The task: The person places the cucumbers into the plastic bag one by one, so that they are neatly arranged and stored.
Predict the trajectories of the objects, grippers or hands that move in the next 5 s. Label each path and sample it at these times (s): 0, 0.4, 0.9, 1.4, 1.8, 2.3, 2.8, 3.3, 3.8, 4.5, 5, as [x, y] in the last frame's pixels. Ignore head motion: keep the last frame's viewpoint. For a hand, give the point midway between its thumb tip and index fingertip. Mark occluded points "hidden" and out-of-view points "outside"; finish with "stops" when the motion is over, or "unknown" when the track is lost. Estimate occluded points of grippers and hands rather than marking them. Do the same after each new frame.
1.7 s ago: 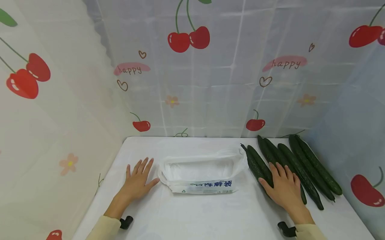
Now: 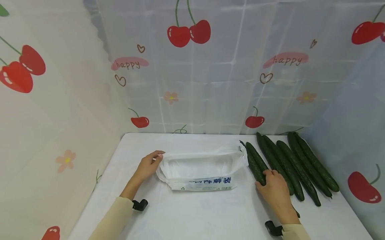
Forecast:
short green cucumber: [257, 169] [258, 166] [259, 167] [260, 166] [263, 163] [267, 156] [263, 153] [251, 152] [234, 156] [215, 164] [203, 162]
right hand: [262, 179] [267, 175] [269, 173] [270, 172] [274, 172] [280, 168] [278, 164] [267, 163] [251, 164] [233, 168] [219, 163]

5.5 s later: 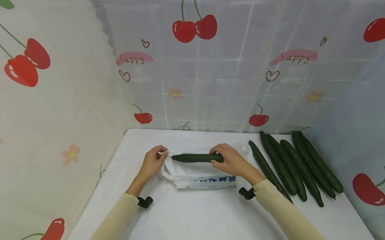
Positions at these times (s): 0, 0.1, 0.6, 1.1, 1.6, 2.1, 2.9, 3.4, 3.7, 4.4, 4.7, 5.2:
right hand: [212, 158] [212, 158] [213, 159] [215, 156] [216, 154] [217, 156] [261, 153] [275, 170] [274, 174] stops

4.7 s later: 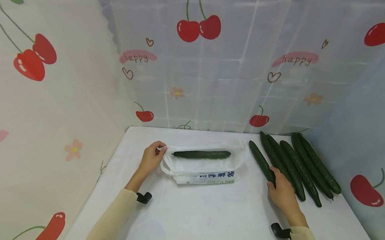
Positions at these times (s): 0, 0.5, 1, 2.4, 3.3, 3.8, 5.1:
long slender green cucumber: [270, 175] [271, 175] [273, 174] [277, 162] [272, 159] [263, 156] [230, 152]
right hand: [272, 175] [272, 174] [274, 174] [278, 164] [274, 162] [268, 159] [236, 155]

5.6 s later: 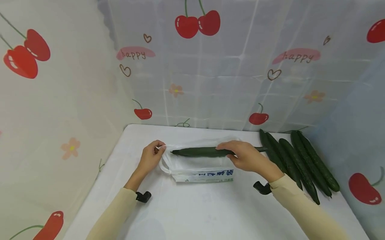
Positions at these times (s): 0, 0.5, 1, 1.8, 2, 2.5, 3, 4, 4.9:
long slender green cucumber: [220, 151] [213, 152] [206, 152] [205, 153] [203, 153] [203, 152] [204, 160] stops
right hand: [225, 153] [214, 153] [206, 153] [206, 153] [207, 153] [215, 153] [221, 153] [228, 159] [275, 157]

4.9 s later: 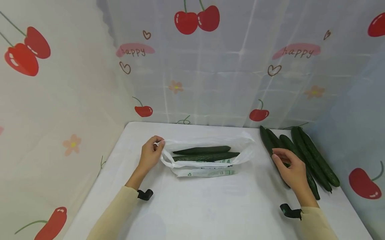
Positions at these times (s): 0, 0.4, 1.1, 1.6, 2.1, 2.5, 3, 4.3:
thick green cucumber: [276, 157] [276, 157] [270, 157] [271, 158] [271, 157] [276, 152] [280, 150] [257, 144]
right hand: [275, 153] [279, 161] [275, 163] [276, 162] [279, 162] [284, 160] [291, 161] [274, 156]

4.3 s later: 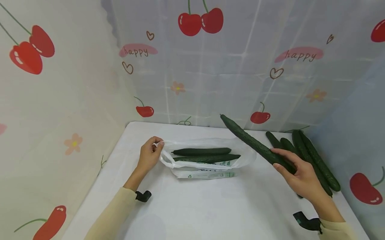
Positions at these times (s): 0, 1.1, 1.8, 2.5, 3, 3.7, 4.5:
thick green cucumber: [258, 146] [217, 154] [205, 154] [203, 155] [201, 149] stops
right hand: [275, 159] [238, 162] [221, 157] [215, 154] [217, 148] [219, 154] [258, 156]

